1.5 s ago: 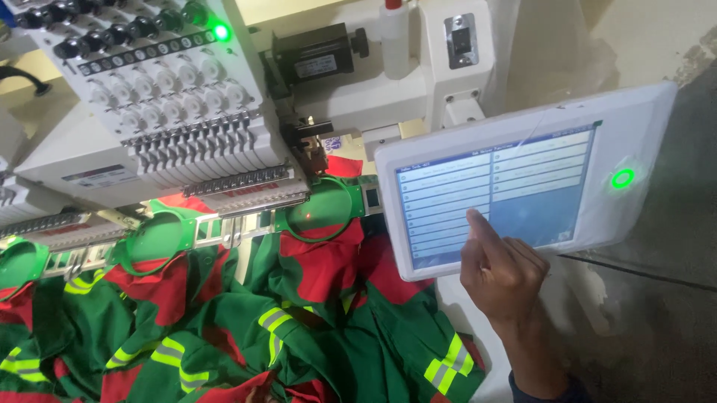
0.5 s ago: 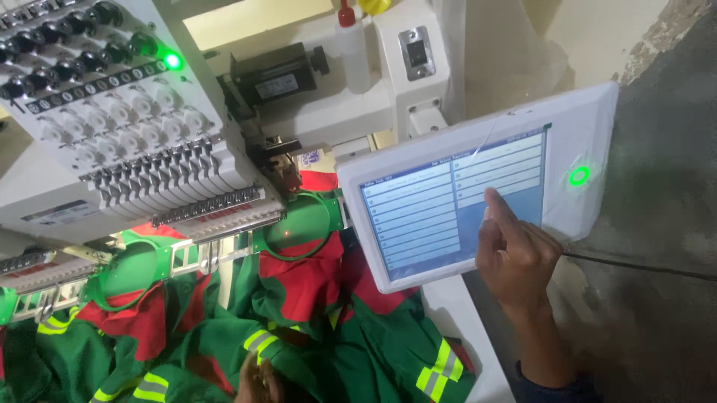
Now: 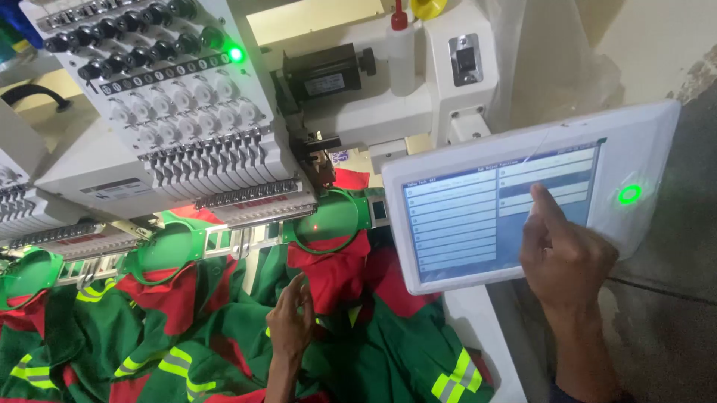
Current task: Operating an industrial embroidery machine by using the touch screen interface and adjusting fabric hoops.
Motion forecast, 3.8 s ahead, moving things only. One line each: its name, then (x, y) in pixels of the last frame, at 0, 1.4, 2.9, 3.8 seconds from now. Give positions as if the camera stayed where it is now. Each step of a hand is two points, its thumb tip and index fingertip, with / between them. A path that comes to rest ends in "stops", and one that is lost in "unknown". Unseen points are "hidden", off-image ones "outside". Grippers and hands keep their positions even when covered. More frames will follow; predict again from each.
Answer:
left hand: (306, 291)/(302, 277) (313, 264)/(305, 242) (320, 235)/(318, 214) (319, 235)/(319, 216)
right hand: (545, 210)/(539, 188) (538, 269)/(525, 247) (557, 250)/(548, 234) (557, 243)/(550, 225)

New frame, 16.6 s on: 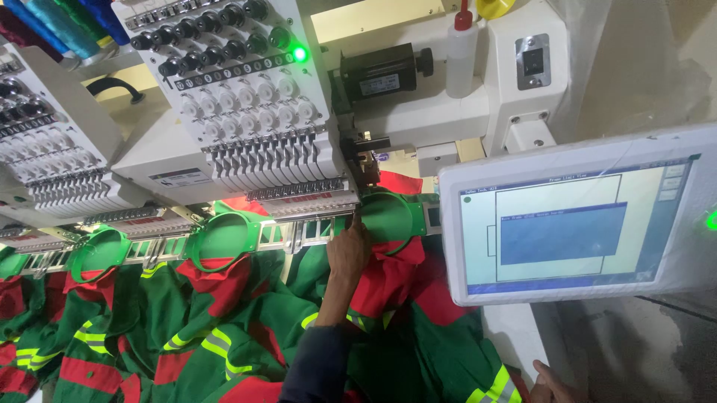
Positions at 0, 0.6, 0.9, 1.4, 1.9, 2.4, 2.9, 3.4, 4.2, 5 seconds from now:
right hand: (532, 401)/(533, 373) (535, 371)/(543, 391) (534, 396)/(538, 363) (535, 397)/(537, 365) (538, 392)/(538, 365) (536, 391)/(535, 365) (536, 388)/(537, 360) (539, 398)/(535, 364) (535, 383)/(531, 359) (539, 377)/(531, 359)

